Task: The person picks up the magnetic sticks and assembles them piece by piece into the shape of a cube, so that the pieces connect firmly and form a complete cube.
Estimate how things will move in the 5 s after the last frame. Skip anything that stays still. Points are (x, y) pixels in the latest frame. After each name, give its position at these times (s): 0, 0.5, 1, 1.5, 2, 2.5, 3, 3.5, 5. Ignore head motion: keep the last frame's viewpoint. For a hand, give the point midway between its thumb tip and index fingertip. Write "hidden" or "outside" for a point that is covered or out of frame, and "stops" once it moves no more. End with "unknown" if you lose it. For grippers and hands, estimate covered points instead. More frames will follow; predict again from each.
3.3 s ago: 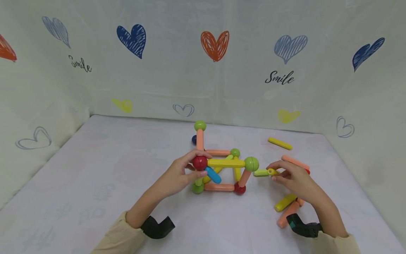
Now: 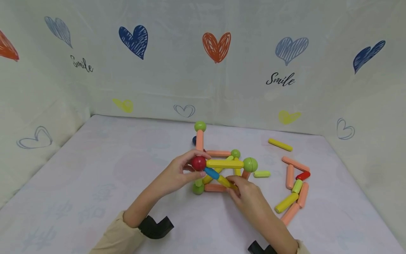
magnetic stick-and-ball cube frame: (219, 165) (220, 165) (220, 165) (221, 165) (221, 167) (215, 165) (213, 163) (214, 162) (222, 154)
long yellow magnetic stick: (228, 184) (228, 183) (228, 183) (228, 182) (227, 184) (214, 184) (207, 183) (205, 183) hidden
left hand: (206, 167) (205, 167) (207, 169) (207, 169) (204, 164) (193, 154) (189, 148) (216, 180) (204, 160)
right hand: (226, 187) (229, 188) (236, 187) (235, 192) (234, 196) (222, 202) (221, 195) (241, 180) (238, 187)

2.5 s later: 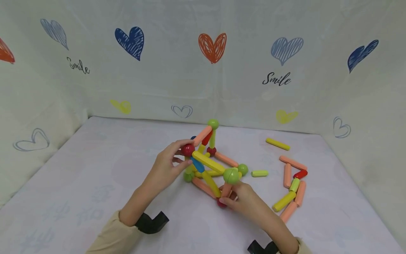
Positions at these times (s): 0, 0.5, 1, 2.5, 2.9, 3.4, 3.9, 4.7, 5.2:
magnetic stick-and-ball cube frame: (213, 165) (211, 163) (211, 162) (219, 154) stops
long yellow magnetic stick: (211, 184) (204, 183) (203, 183) hidden hidden hidden hidden hidden hidden
left hand: (191, 154) (186, 149) (213, 179) (201, 160) stops
right hand: (219, 202) (219, 195) (239, 180) (236, 186) (257, 174) (296, 174) (297, 179) (295, 177) (285, 183)

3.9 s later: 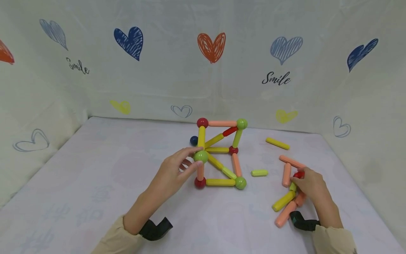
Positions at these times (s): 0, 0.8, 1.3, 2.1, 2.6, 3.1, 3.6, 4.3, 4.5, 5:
long pink magnetic stick: (287, 175) (287, 175) (283, 174) (241, 158) (228, 159) stops
dark blue magnetic ball: (194, 140) (194, 140) (194, 140) (194, 140) (194, 140) (194, 140) (194, 140) (191, 140) (189, 144) (180, 172)
right hand: (297, 178) (295, 177) (285, 182) (250, 160) (235, 160) stops

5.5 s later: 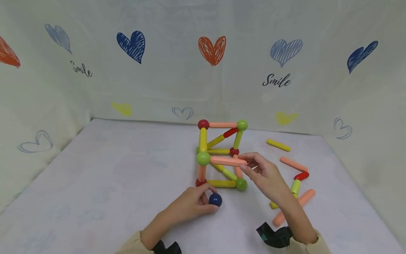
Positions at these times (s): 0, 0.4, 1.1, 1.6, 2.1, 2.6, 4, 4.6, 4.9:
dark blue magnetic ball: (215, 200) (225, 200) (226, 201) (226, 201) (226, 201) (242, 176) (253, 161) stops
long yellow magnetic stick: (275, 205) (275, 205) (275, 205) (275, 205) (275, 205) (275, 205) (275, 205) (282, 198) (282, 197)
left hand: (216, 204) (227, 205) (211, 162) (214, 162) stops
right hand: (238, 163) (238, 163) (237, 164) (237, 162) (221, 202) (236, 178) (276, 182) (278, 204) (277, 204)

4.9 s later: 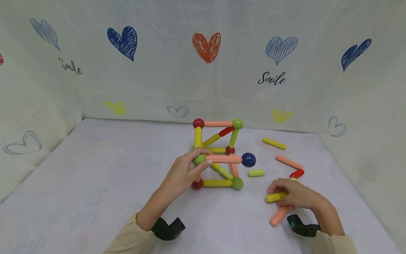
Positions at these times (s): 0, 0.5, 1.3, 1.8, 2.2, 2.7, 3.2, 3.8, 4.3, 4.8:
long yellow magnetic stick: (278, 197) (272, 191) (246, 176) (243, 173) (244, 171) (238, 172) stops
long pink magnetic stick: (300, 197) (300, 197) (300, 197) (300, 197) (300, 197) (300, 197) (300, 197) (303, 199) (294, 194) (286, 183)
long pink magnetic stick: (280, 215) (280, 215) (280, 215) (280, 215) (280, 215) (280, 215) (280, 215) (280, 215) (279, 206) (277, 205)
right hand: (273, 203) (266, 194) (245, 174) (241, 171) (240, 172) (240, 173) (278, 168) (302, 193) (295, 196) (286, 186)

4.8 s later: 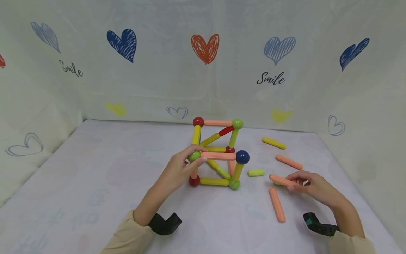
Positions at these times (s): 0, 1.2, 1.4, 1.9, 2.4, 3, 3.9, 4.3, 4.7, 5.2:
long pink magnetic stick: (285, 182) (217, 181) (215, 181) (210, 178) stops
short light green magnetic stick: (279, 183) (279, 183) (279, 183) (279, 183) (279, 183) (280, 183) (281, 182) (277, 178) (256, 177) (233, 173)
right hand: (286, 185) (220, 183) (217, 182) (213, 179) (215, 178) (256, 177) (280, 185) (274, 182) (255, 181) (233, 176)

